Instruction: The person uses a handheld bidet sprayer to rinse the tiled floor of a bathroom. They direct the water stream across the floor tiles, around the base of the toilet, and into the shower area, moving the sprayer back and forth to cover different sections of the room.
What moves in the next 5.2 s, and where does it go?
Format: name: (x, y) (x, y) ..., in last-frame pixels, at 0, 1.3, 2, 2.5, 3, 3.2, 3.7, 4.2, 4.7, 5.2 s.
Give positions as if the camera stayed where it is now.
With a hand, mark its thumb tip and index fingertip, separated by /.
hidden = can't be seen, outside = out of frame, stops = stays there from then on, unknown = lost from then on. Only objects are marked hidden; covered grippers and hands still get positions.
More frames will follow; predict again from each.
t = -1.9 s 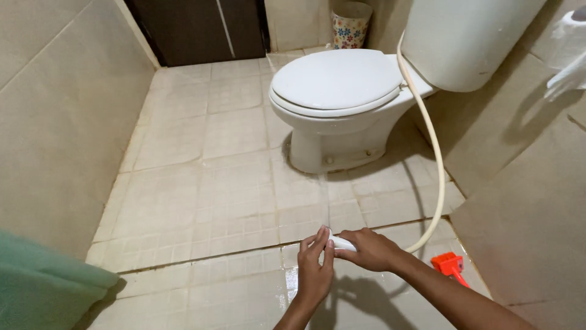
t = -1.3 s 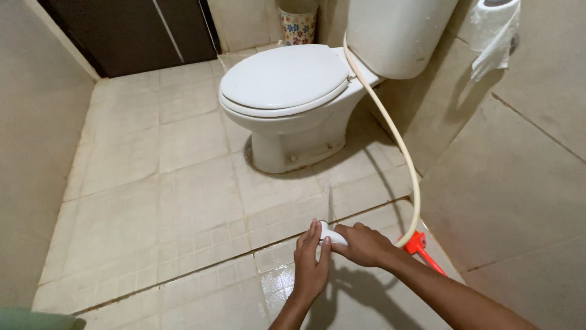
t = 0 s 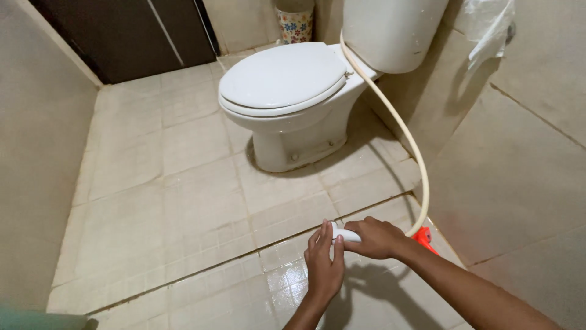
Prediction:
white bidet sprayer with cream hose: (345, 235) (281, 236) (278, 233) (272, 234) (269, 235) (269, 234) (269, 232) (271, 230) (269, 229) (267, 233)
left hand: (340, 239)/(330, 223) (281, 240)/(264, 230) (276, 239)/(261, 227) (273, 240)/(256, 230) (270, 240)/(252, 231) (271, 240)/(253, 230) (269, 239)/(253, 228) (270, 236)/(254, 225) (269, 235)/(253, 225) (267, 241)/(250, 230)
right hand: (341, 245)/(347, 237) (279, 247)/(284, 237) (276, 244)/(281, 235) (270, 245)/(278, 237) (269, 244)/(277, 236) (270, 245)/(275, 234) (268, 242)/(274, 235) (270, 241)/(276, 231) (267, 241)/(277, 230) (267, 247)/(273, 234)

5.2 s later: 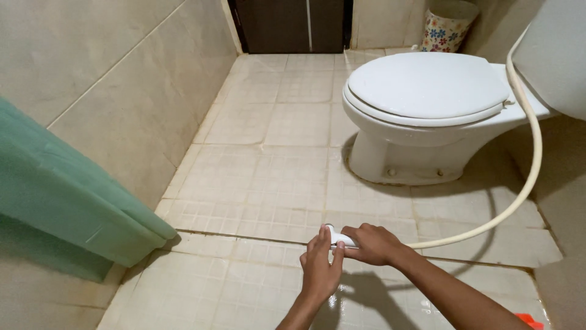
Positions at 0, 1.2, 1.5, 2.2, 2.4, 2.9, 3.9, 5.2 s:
white bidet sprayer with cream hose: (342, 238) (339, 243) (339, 244) (335, 251) (334, 252) (329, 255) (329, 253) (327, 251)
left hand: (341, 246)/(325, 228) (339, 251)/(324, 234) (339, 252)/(324, 234) (335, 259)/(316, 242) (334, 263)/(316, 244) (329, 269)/(310, 250) (328, 265)/(311, 245) (324, 256)/(316, 236)
right hand: (339, 251)/(346, 242) (339, 254)/(342, 246) (339, 256)/(343, 247) (334, 264)/(340, 256) (334, 264)/(338, 254) (330, 271)/(335, 258) (330, 266)/(332, 254) (322, 262)/(333, 254)

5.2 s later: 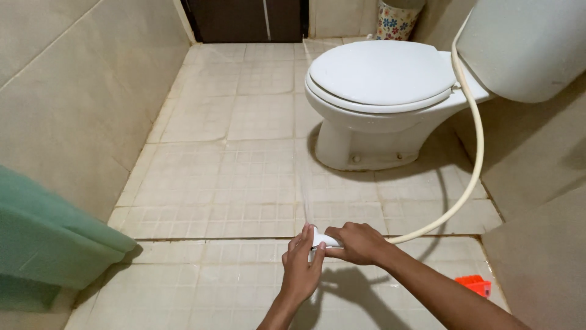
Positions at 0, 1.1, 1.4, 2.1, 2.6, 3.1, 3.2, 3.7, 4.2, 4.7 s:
white bidet sprayer with cream hose: (325, 240) (327, 238) (328, 238) (327, 240) (324, 242) (316, 247) (314, 248) (304, 256) (300, 254) (291, 243)
left hand: (323, 246)/(311, 227) (325, 243)/(314, 225) (325, 245)/(314, 226) (323, 246)/(309, 229) (323, 252)/(304, 234) (319, 257)/(294, 240) (317, 258)/(292, 242) (310, 268)/(281, 254) (311, 265)/(279, 250) (301, 254)/(271, 238)
right hand: (323, 253)/(331, 243) (323, 250)/(334, 241) (324, 250)/(333, 242) (324, 251)/(326, 244) (323, 254)/(323, 248) (315, 258)/(314, 253) (312, 261)/(314, 255) (308, 269)/(304, 259) (306, 270)/(302, 253) (294, 260)/(295, 240)

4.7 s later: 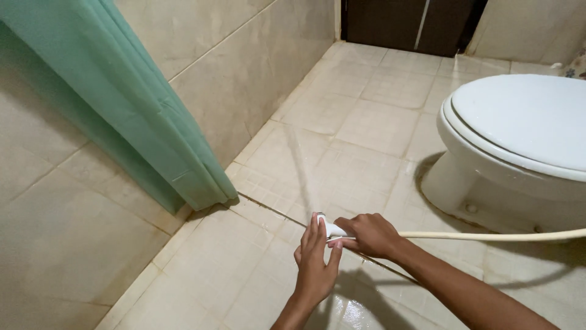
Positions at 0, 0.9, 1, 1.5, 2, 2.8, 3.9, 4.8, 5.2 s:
white bidet sprayer with cream hose: (335, 231) (367, 209) (385, 205) (549, 154) hidden hidden hidden hidden hidden
left hand: (339, 244)/(320, 217) (371, 220)/(351, 192) (388, 218)/(367, 186) outside/(491, 110) unknown
right hand: (331, 245)/(340, 231) (365, 224)/(369, 208) (381, 220)/(392, 213) (534, 188)/(528, 174) unknown

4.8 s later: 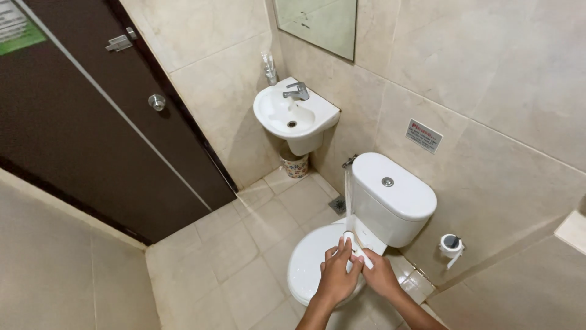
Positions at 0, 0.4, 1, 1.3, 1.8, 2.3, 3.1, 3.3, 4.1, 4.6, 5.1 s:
white bidet sprayer with cream hose: (360, 253) (359, 237) (367, 228) (362, 234) (360, 269) outside outside outside outside outside outside
left hand: (362, 261)/(349, 240) (360, 242)/(348, 223) (361, 234)/(359, 213) (357, 239)/(358, 217) (352, 275)/(360, 252) outside outside outside outside outside outside
right hand: (358, 259)/(355, 252) (354, 242)/(353, 237) (361, 232)/(361, 229) (358, 238)/(360, 232) (354, 272)/(356, 269) outside outside outside outside outside outside

